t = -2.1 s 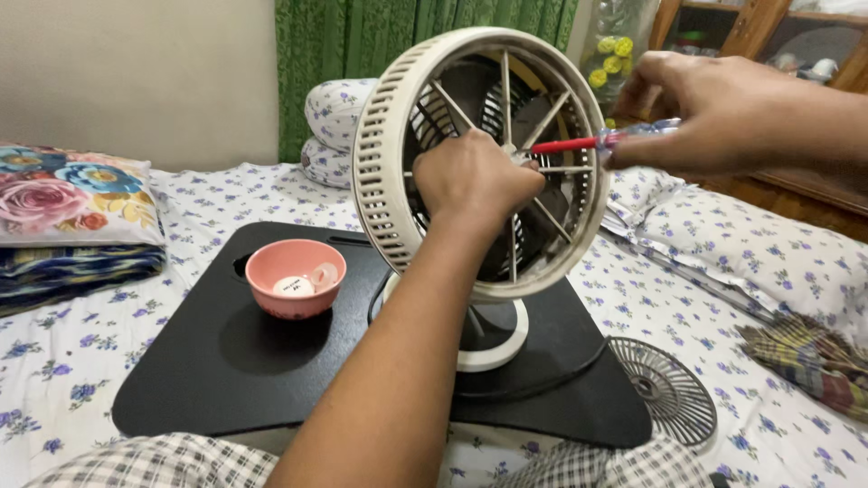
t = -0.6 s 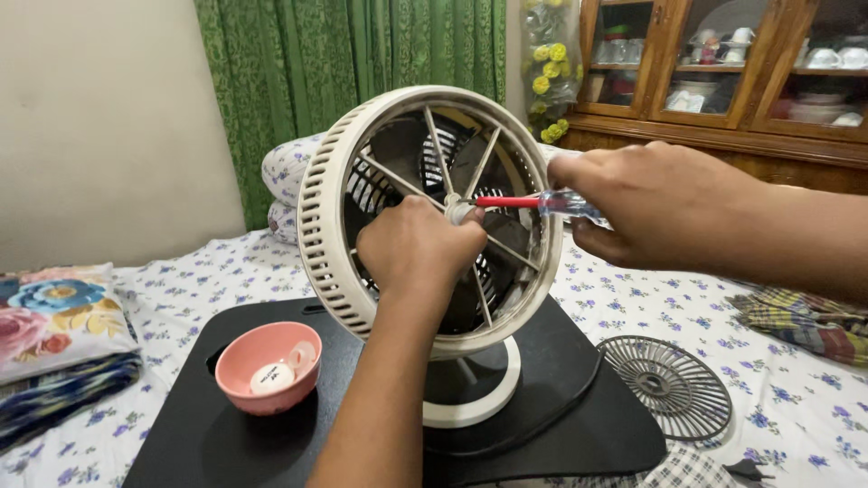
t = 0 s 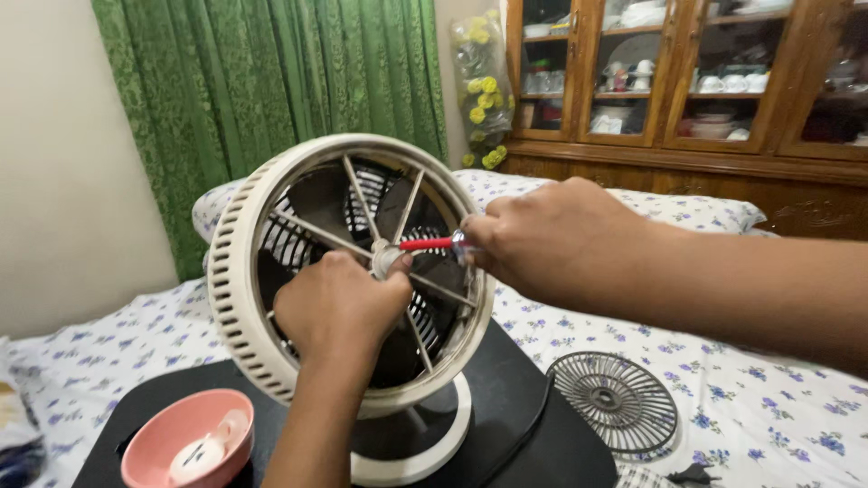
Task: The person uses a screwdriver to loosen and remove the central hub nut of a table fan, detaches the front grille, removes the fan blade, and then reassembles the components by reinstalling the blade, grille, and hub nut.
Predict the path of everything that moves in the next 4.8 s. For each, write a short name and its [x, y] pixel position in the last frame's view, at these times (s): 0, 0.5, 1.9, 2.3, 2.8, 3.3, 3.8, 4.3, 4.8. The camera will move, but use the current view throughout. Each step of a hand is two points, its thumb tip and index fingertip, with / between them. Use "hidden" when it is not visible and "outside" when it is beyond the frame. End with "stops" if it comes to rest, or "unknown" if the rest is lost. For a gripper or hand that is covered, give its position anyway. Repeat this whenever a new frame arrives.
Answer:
red screwdriver with clear handle: [453, 243] [464, 234] [462, 240] [448, 240] [468, 224] [456, 232] [451, 232] [456, 236] [452, 239]
right hand: [472, 264]/[486, 242] [481, 226]/[493, 241] [478, 242]/[478, 226] [499, 253]/[457, 225] [483, 213]/[478, 215] [484, 231]/[488, 206] [514, 228]/[467, 216] [472, 224]/[467, 220] [466, 231]/[456, 235]

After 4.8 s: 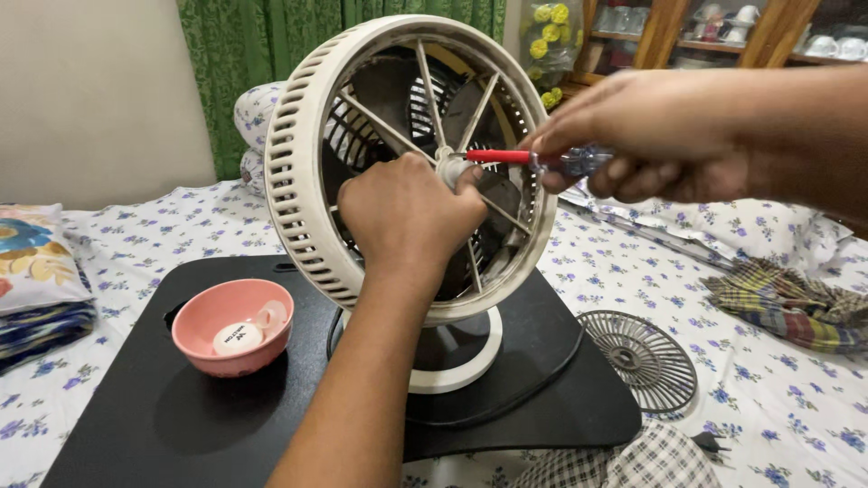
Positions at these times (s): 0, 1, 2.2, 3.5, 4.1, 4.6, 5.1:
red screwdriver with clear handle: [532, 159] [545, 153] [531, 156] [530, 135] [540, 148] [536, 146] [536, 136]
right hand: [551, 150]/[534, 155] [564, 137]/[562, 125] [554, 171]/[525, 151] [532, 130]/[546, 128] [577, 166]/[575, 127] [563, 167]/[571, 138] [550, 114]/[553, 132]

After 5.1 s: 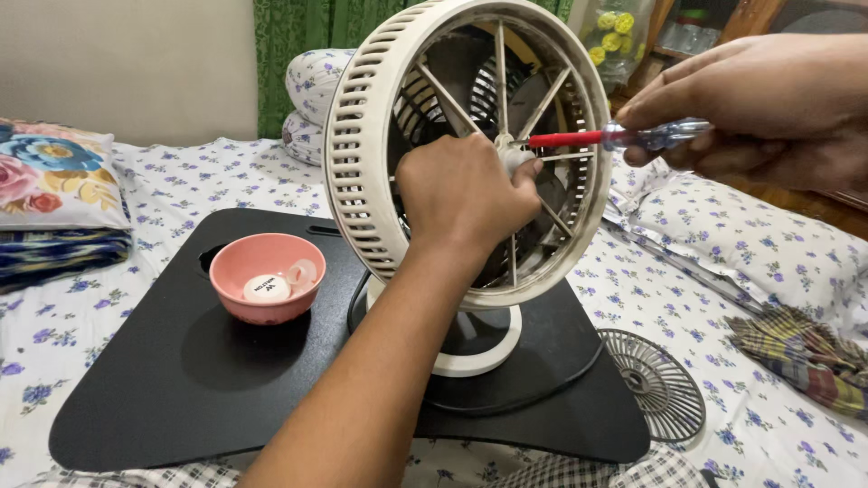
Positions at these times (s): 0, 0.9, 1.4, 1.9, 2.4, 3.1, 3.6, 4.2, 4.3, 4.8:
red screwdriver with clear handle: [610, 137] [613, 148] [608, 144] [612, 135] [614, 143] [574, 184] [614, 220] [618, 213] [620, 212] [618, 198]
left hand: [534, 172]/[480, 194] [543, 170]/[483, 185] [537, 168]/[483, 182] [539, 167]/[482, 182] [537, 166]/[483, 183] [504, 222]/[479, 177] [508, 146]/[482, 163] [510, 135]/[475, 162] [513, 136]/[475, 163] [516, 143]/[478, 170]
right hand: [631, 116]/[628, 135] [655, 179]/[649, 137] [635, 162]/[652, 149] [628, 131]/[675, 166] [638, 119]/[659, 166] [597, 199]/[580, 192] [635, 232]/[641, 214] [626, 224]/[633, 203] [626, 220]/[631, 198] [647, 237]/[638, 184]

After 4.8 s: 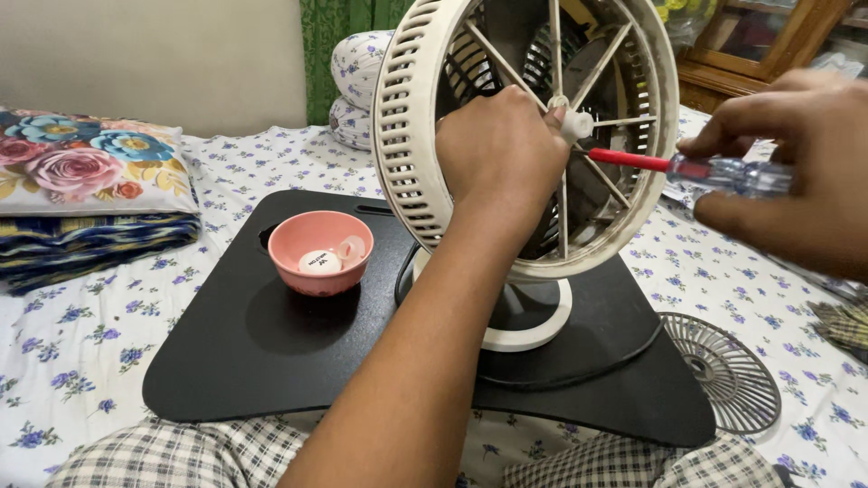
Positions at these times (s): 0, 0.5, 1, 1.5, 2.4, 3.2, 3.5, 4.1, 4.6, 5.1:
red screwdriver with clear handle: [678, 167] [674, 166] [679, 160] [692, 165] [673, 171] [689, 176] [698, 175] [681, 181] [685, 192] [689, 176]
left hand: [565, 111]/[524, 142] [554, 119]/[524, 141] [595, 168]/[531, 156] [598, 169]/[532, 163] [597, 174]/[531, 164] [603, 176]/[533, 173] [588, 175]/[533, 163] [575, 173]/[533, 163] [569, 179]/[536, 165] [566, 177]/[529, 165]
right hand: [711, 208]/[702, 150] [696, 168]/[707, 184] [720, 164]/[759, 152] [722, 193]/[712, 155] [691, 188]/[699, 157] [710, 204]/[709, 164] [724, 165]/[723, 199] [694, 209]/[709, 164] [710, 223]/[724, 183] [707, 197]/[728, 185]

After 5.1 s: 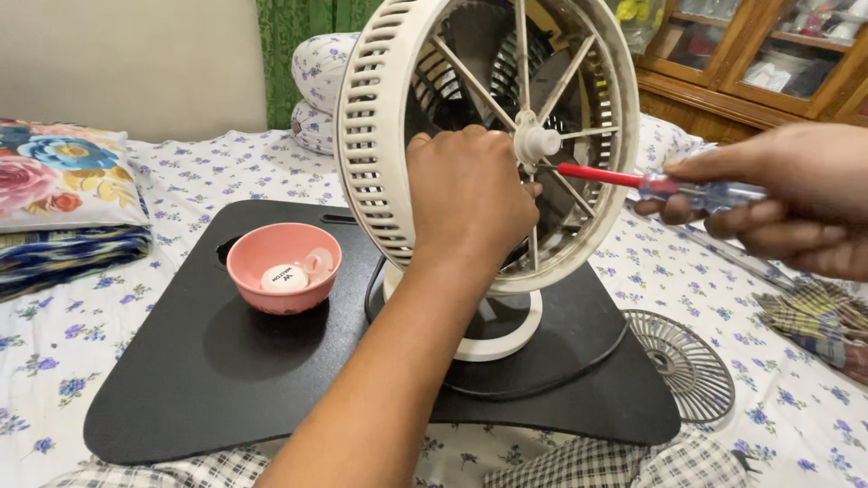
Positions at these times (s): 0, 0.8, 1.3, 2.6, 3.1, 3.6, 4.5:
left hand: [533, 188]/[496, 177] [530, 191]/[500, 183] [510, 184]/[503, 177] [523, 183]/[506, 174] [521, 186]/[502, 175] [521, 187]/[505, 176] [512, 189]/[504, 173]
right hand: [668, 207]/[687, 194] [661, 204]/[656, 177] [681, 245]/[689, 194] [648, 196]/[667, 167] [691, 224]/[673, 195] [678, 190]/[688, 192] [692, 181]/[698, 217]

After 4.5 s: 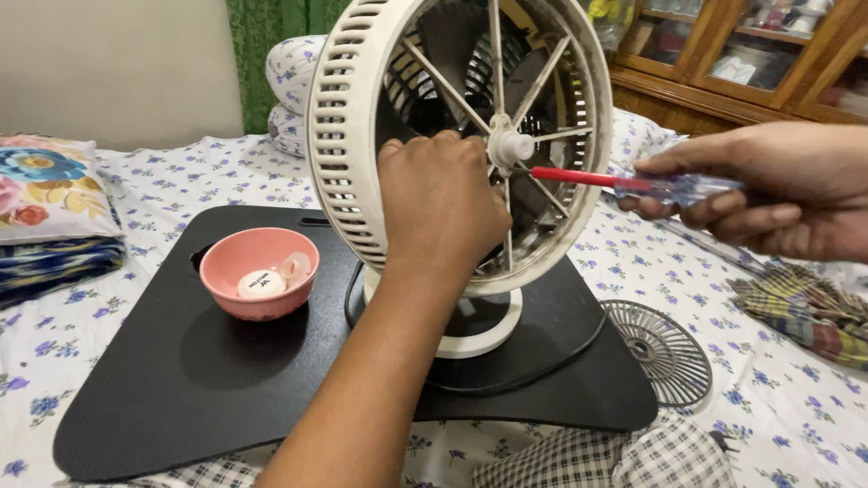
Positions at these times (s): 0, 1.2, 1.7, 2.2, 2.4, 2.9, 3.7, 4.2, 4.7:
red screwdriver with clear handle: [631, 184] [610, 189] [618, 192] [610, 188] [614, 181] [616, 179] [631, 208] [731, 299] [695, 406]
left hand: [483, 187]/[473, 172] [474, 183]/[470, 174] [479, 186]/[483, 168] [479, 181]/[479, 168] [478, 184]/[475, 173] [480, 187]/[476, 172] [485, 189]/[474, 175] [500, 182]/[482, 157] [495, 184]/[469, 148]
right hand: [656, 173]/[664, 208] [629, 178]/[623, 202] [644, 225]/[631, 184] [621, 214]/[621, 187] [636, 183]/[638, 177] [640, 165]/[633, 175] [658, 182]/[687, 244] [709, 330]/[708, 331] [673, 387]/[672, 397]

